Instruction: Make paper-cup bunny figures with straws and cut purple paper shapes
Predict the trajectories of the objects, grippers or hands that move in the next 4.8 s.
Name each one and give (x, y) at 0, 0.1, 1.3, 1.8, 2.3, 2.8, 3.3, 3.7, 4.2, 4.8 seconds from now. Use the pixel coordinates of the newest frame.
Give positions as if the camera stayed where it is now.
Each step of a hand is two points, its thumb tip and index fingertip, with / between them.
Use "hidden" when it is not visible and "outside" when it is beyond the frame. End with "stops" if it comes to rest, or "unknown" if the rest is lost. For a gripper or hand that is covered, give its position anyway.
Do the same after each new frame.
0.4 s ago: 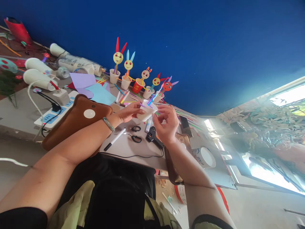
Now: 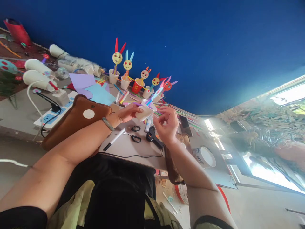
paper-cup bunny with light blue face and red ears: (149, 105) (149, 105) (158, 104) (159, 102) (154, 102) (150, 105) (147, 107) (143, 108) (140, 108) (144, 106)
left hand: (143, 111)/(146, 107) (143, 111)/(143, 110) (144, 103)/(143, 105) (145, 108)/(141, 108) (145, 103)/(145, 104) (144, 105)/(143, 107) (144, 105)/(141, 107) (138, 104)/(137, 105) (137, 105)/(134, 104) (140, 101)/(138, 104)
right hand: (154, 116)/(159, 113) (153, 117)/(158, 112) (157, 113)/(158, 114) (158, 111)/(158, 113) (153, 110)/(154, 112) (150, 113)/(150, 115) (147, 115)/(148, 116) (144, 116)/(143, 114) (146, 115)/(147, 111) (148, 112)/(146, 109)

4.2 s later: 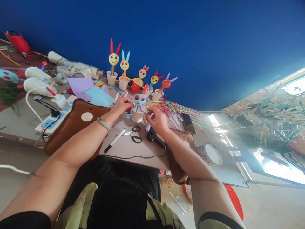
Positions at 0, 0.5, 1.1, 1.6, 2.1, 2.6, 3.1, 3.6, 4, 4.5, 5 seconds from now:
paper-cup bunny with light blue face and red ears: (139, 108) (143, 106) (140, 101) (141, 101) (141, 103) (142, 102) (142, 104) (140, 106) (142, 106) (145, 108) (152, 105)
left hand: (136, 105)/(133, 105) (138, 101)/(137, 104) (144, 109)/(137, 97) (145, 109)/(137, 100) (145, 110)/(138, 101) (145, 112)/(139, 99) (142, 104)/(139, 101) (142, 106)/(141, 103) (144, 107)/(140, 106) (147, 109)/(144, 104) (146, 116)/(147, 95)
right hand: (146, 115)/(147, 111) (147, 112)/(145, 109) (145, 107)/(144, 103) (148, 105)/(150, 105) (148, 104)/(147, 105) (148, 106)/(146, 105) (148, 106)/(146, 105) (148, 108)/(145, 107) (141, 116)/(147, 102) (139, 116)/(142, 111) (141, 114)/(144, 112)

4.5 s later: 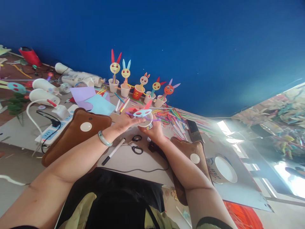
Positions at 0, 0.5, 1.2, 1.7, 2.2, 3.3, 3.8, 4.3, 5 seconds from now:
paper-cup bunny with light blue face and red ears: (145, 118) (152, 115) (153, 110) (150, 114) (150, 123) (150, 124) (149, 124) (149, 124) (146, 107)
left hand: (147, 120)/(143, 114) (145, 127)/(147, 104) (145, 123)/(149, 113) (144, 127)/(148, 116) (145, 134)/(150, 124) (144, 135)/(150, 121) (144, 134)/(151, 121) (144, 134)/(150, 123) (142, 122)/(145, 114)
right hand: (139, 125)/(142, 120) (140, 124)/(145, 121) (138, 127)/(144, 117) (155, 120)/(158, 111) (149, 125)/(149, 118) (151, 125)/(146, 118) (149, 126)/(145, 118) (148, 126)/(145, 119) (153, 121)/(165, 99)

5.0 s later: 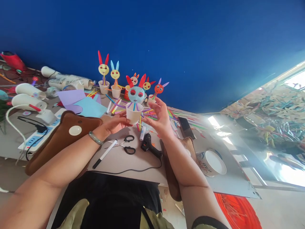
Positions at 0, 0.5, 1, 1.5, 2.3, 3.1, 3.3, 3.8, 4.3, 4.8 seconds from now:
paper-cup bunny with light blue face and red ears: (135, 106) (137, 108) (136, 112) (132, 116) (133, 118) (135, 120) stops
left hand: (131, 122)/(135, 113) (133, 121)/(136, 115) (123, 114)/(122, 108) (112, 102)/(108, 100) (114, 99)/(114, 103) (117, 102)/(113, 104) (117, 102)/(114, 105) (113, 100)/(115, 102) (123, 99)/(119, 99) (127, 101)/(122, 105)
right hand: (141, 119)/(152, 97) (132, 121)/(138, 114) (133, 123)/(139, 107) (130, 127)/(137, 110) (135, 126)/(142, 106) (137, 127)/(136, 128) (135, 126)/(135, 128) (135, 127)/(135, 125) (141, 128)/(141, 125) (144, 162)/(145, 157)

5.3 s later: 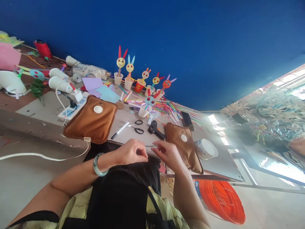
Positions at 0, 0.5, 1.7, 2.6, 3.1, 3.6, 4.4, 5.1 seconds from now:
brown hot water bag: (92, 119) (92, 119) (92, 119) (92, 119) (92, 119) (92, 119) (92, 119) (101, 118)
left hand: (148, 159)/(146, 159) (134, 165)/(132, 164) (140, 121)/(139, 118) (122, 120)/(121, 120) (110, 118)/(110, 118) (100, 103)/(100, 105) (118, 102)/(118, 103) (118, 91)/(115, 97)
right hand: (152, 148)/(152, 145) (148, 145)/(148, 143) (165, 128)/(164, 127) (149, 101)/(151, 100) unknown

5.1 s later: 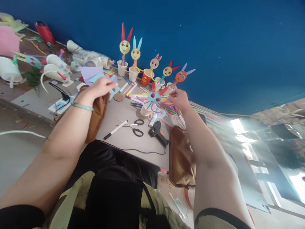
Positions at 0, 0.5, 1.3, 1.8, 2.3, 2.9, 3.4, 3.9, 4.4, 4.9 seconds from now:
black hot glue gun: (157, 132) (157, 132) (157, 132) (157, 132) (157, 132) (164, 151) (171, 147) (178, 147) (171, 149) (172, 147)
brown hot water bag: (93, 114) (80, 104) (87, 111) stops
small gray-blue disc: hidden (170, 119) (155, 139) (143, 147) (138, 139) (140, 139) (145, 149) (150, 145) (144, 147) (146, 145)
left hand: (116, 84)/(114, 91) (71, 39)/(92, 61) (153, 141)/(151, 134) (146, 148)/(141, 148) (140, 138)/(138, 139) (140, 138)/(140, 136) (146, 152)/(143, 140) (140, 144)/(135, 148) (141, 152)/(143, 152) (145, 146)/(141, 148)
right hand: (168, 98)/(169, 96) (168, 119)/(171, 117) (155, 139)/(159, 140) (147, 144)/(147, 145) (161, 142)/(163, 135) (157, 160)/(158, 161) (149, 151)/(157, 145) (153, 145)/(162, 143) (147, 147)/(151, 151) (147, 147)/(154, 145)

